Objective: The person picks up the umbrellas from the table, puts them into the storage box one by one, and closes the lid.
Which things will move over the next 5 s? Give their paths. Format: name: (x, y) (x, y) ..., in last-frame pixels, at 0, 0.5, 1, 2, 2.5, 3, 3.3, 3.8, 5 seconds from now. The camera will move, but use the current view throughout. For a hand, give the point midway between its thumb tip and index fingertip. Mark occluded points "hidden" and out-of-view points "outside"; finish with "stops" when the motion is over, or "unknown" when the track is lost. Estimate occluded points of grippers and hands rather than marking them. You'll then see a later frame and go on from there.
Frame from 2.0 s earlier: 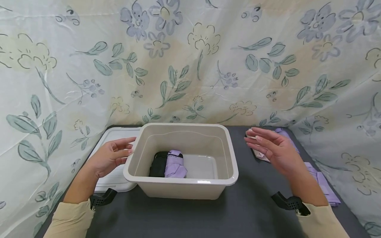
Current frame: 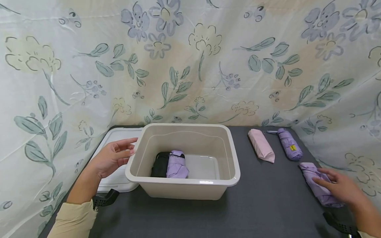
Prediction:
lavender folded umbrella: (320, 184) (319, 185) (318, 184) (318, 186) (316, 187) (314, 183) (308, 177) (296, 172) (271, 158)
right hand: (319, 173) (318, 179) (316, 179) (310, 177) (309, 180) (307, 175) (303, 169) (289, 163) (267, 149)

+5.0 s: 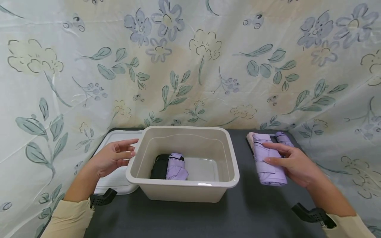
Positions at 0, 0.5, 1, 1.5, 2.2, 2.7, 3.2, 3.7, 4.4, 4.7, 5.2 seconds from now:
lavender folded umbrella: (268, 159) (257, 154) (236, 149) (219, 144) (205, 145) (197, 151) (192, 156) (185, 160) (183, 162) (182, 164) (185, 166)
right hand: (265, 151) (253, 145) (234, 140) (217, 136) (201, 138) (192, 146) (187, 152) (180, 156) (177, 158) stops

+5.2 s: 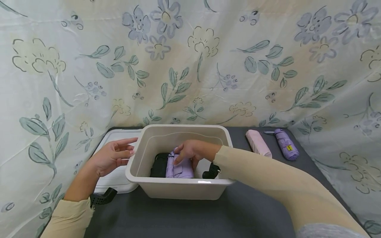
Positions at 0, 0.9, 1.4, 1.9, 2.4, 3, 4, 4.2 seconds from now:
right hand: (175, 159) (184, 150) (193, 139) (211, 131) (245, 121) (272, 119) (286, 133) (285, 134)

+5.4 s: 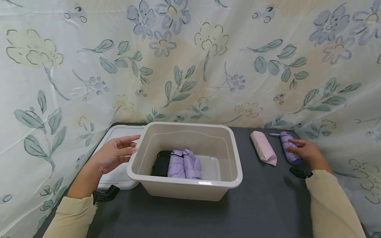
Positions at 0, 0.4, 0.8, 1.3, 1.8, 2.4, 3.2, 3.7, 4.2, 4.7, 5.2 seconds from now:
lavender folded umbrella with yellow tag: (290, 148) (290, 149) (290, 149) (289, 149) (289, 149) (289, 150) (292, 155) (286, 156) (274, 155) (261, 149) (249, 146)
right hand: (292, 143) (292, 143) (291, 143) (291, 144) (290, 145) (291, 145) (294, 151) (287, 151) (276, 148) (264, 142) (249, 137)

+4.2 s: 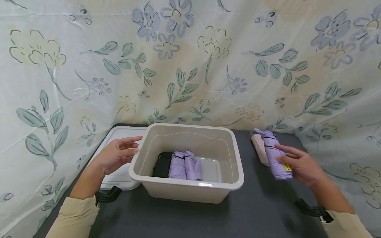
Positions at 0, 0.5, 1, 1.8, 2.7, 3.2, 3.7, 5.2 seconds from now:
lavender folded umbrella with yellow tag: (276, 155) (265, 149) (251, 145) (228, 139) (212, 142) (207, 145) (200, 149) (197, 160)
right hand: (278, 150) (266, 144) (251, 139) (226, 132) (209, 133) (202, 136) (195, 141) (191, 157)

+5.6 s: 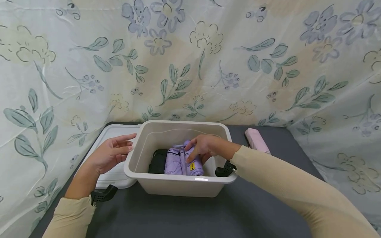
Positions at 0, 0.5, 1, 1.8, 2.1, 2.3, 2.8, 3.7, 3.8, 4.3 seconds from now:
lavender folded umbrella with yellow tag: (193, 160) (194, 162) (203, 162) stops
right hand: (187, 157) (187, 159) (192, 152) (208, 131) (218, 126) (228, 123) (249, 128) (260, 136) stops

